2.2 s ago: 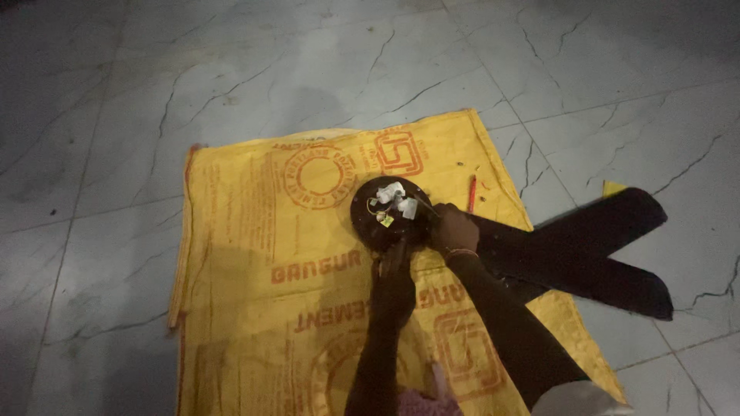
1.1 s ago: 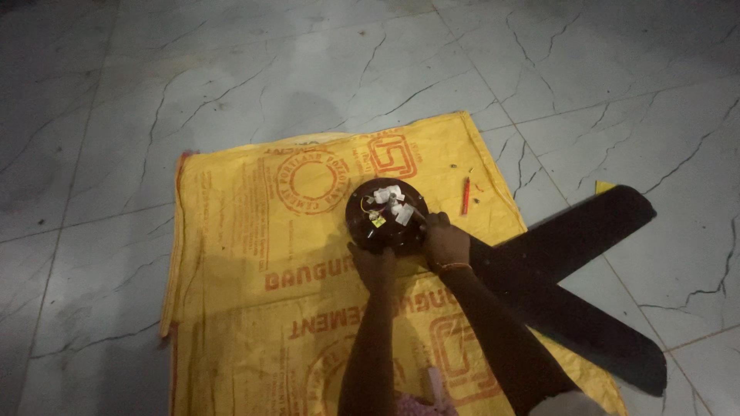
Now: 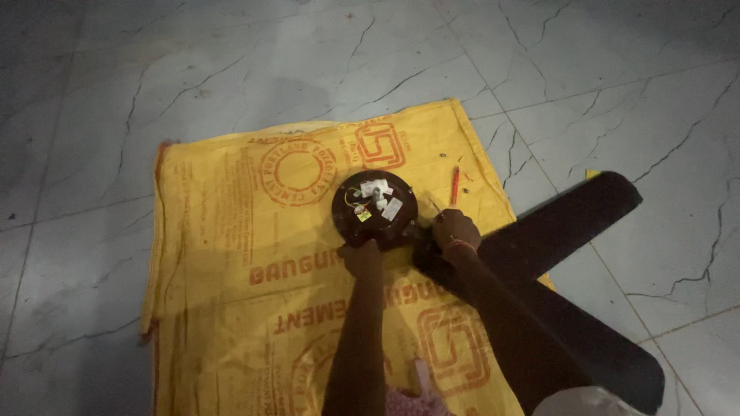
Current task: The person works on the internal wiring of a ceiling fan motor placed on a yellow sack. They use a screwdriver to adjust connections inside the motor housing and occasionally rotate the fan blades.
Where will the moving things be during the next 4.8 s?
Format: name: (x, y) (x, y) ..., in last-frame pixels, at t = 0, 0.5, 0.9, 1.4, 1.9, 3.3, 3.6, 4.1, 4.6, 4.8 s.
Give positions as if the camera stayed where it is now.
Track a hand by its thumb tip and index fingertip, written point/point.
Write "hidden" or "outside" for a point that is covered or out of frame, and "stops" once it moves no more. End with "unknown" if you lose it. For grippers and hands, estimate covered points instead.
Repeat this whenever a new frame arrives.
black fan blade: (553, 326) (544, 319) (527, 309) (527, 309) (527, 309) (518, 257) (548, 247) (543, 244) stops
yellow-handled screwdriver: (438, 210) (435, 210) (417, 185) (422, 218) (425, 224) (420, 212) (421, 211) (422, 209) (421, 209) hidden
left hand: (373, 237)/(339, 238) (374, 238)/(346, 236) (404, 210)/(400, 181) (392, 241)/(399, 217) (383, 237)/(401, 218) (373, 240)/(389, 213) (383, 241)/(389, 217) stops
right hand: (437, 219)/(441, 224) (433, 215)/(438, 218) (420, 184)/(427, 177) (432, 225)/(422, 212) (419, 226)/(431, 225) (421, 239)/(425, 220) (416, 237)/(426, 213) (419, 237)/(435, 218) (419, 231)/(424, 220) (415, 231)/(424, 224)

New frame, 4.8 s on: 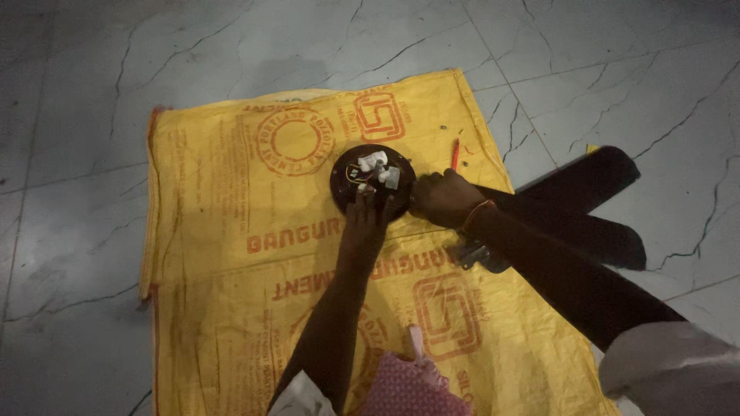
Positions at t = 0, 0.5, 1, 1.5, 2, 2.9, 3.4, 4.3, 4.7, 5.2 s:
left hand: (379, 220)/(386, 193) (380, 221)/(388, 195) (378, 229)/(387, 195) (377, 238)/(386, 198) (378, 230)/(387, 196) (375, 230)/(386, 196) (373, 235)/(385, 195) (372, 231)/(385, 192) (375, 230)/(384, 193) (372, 239)/(386, 196)
right hand: (416, 209)/(425, 203) (411, 207)/(430, 193) (416, 204)/(426, 191) (419, 198)/(434, 196) (425, 200)/(431, 191) (410, 207)/(434, 192) (421, 207)/(437, 184) (428, 201)/(435, 183) (425, 204)/(434, 183) (416, 209)/(424, 189)

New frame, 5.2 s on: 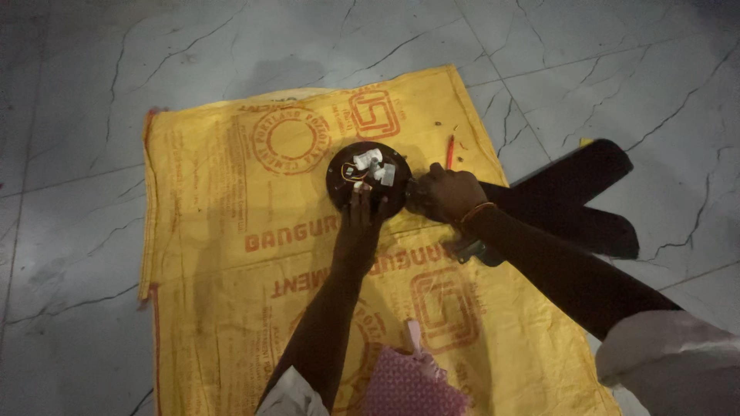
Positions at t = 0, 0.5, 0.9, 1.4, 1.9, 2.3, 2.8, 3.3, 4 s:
right hand: (414, 208)/(422, 188) (408, 208)/(427, 187) (410, 206)/(431, 186) (411, 207)/(420, 188) (409, 205)/(428, 185) (406, 204)/(428, 189) (410, 206)/(418, 190) (423, 188)/(430, 186) (430, 201)/(426, 184)

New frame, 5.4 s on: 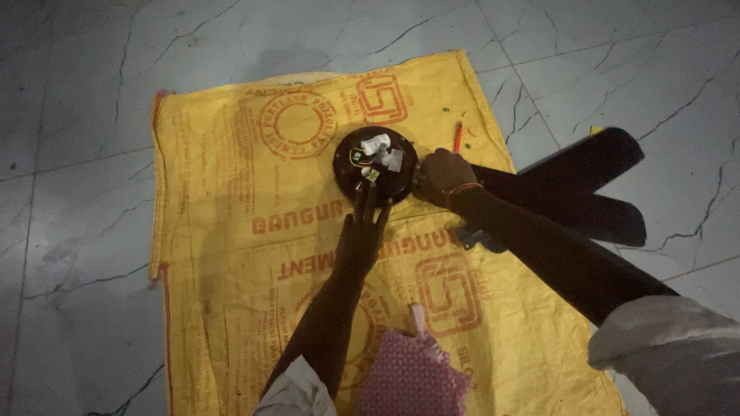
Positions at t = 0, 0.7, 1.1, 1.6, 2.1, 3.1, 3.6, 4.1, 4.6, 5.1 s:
left hand: (373, 229)/(388, 198) (373, 231)/(388, 197) (371, 231)/(386, 197) (373, 231)/(387, 198) (370, 231)/(386, 198) (371, 239)/(384, 202) (370, 241)/(385, 202) stops
right hand: (413, 187)/(432, 178) (414, 178)/(435, 179) (417, 185)/(418, 181) (419, 182)/(427, 184) (413, 189)/(421, 180) (410, 201)/(408, 187) (410, 202)/(403, 191) (410, 204)/(406, 190) (415, 201)/(406, 192) (404, 205)/(401, 200)

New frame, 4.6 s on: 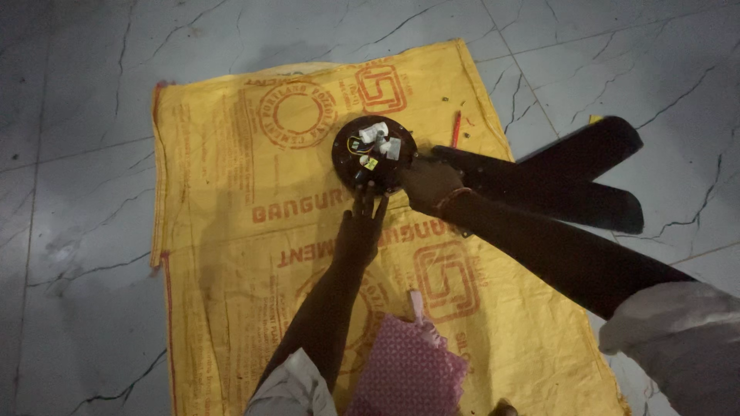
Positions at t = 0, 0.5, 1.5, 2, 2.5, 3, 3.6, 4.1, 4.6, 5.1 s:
right hand: (413, 190)/(404, 180) (402, 193)/(399, 189) (409, 190)/(407, 187) (402, 189)/(400, 186) (399, 192)/(403, 191) (398, 198)/(401, 195) (397, 193)/(400, 189) (410, 188)/(413, 184) (404, 186)/(409, 187) (394, 198)/(401, 193)

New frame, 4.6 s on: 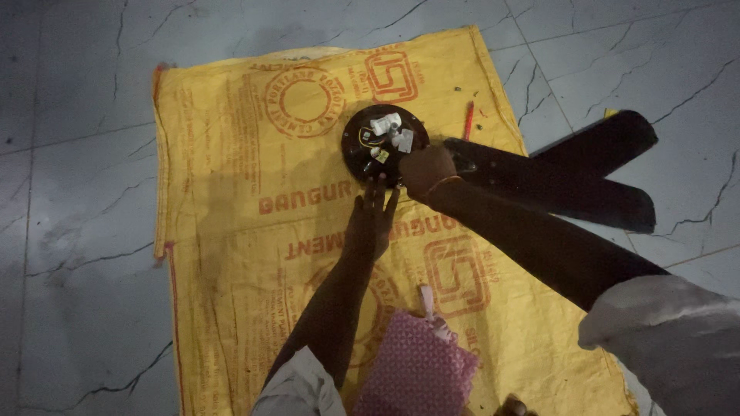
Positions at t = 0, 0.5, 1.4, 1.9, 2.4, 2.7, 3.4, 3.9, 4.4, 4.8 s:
yellow-handled screwdriver: hidden hidden (445, 168) (449, 201) (454, 218) (455, 218) (439, 161) (428, 157) (421, 161) (427, 156)
left hand: (382, 221)/(395, 184) (383, 221)/(395, 184) (380, 178)/(377, 143) (378, 176)/(376, 140) (383, 179)/(386, 145) (379, 177)/(377, 154) (372, 159)/(372, 137) (385, 164)/(394, 125) (387, 162)/(394, 119) (384, 168)/(390, 121)
right hand: (414, 178)/(418, 179) (403, 190)/(410, 185) (455, 195)/(450, 156) (449, 200)/(443, 185) (451, 229)/(455, 214) (452, 227)/(462, 219) (443, 173)/(448, 168) (433, 162)/(427, 153) (427, 176)/(422, 159) (434, 176)/(431, 164)

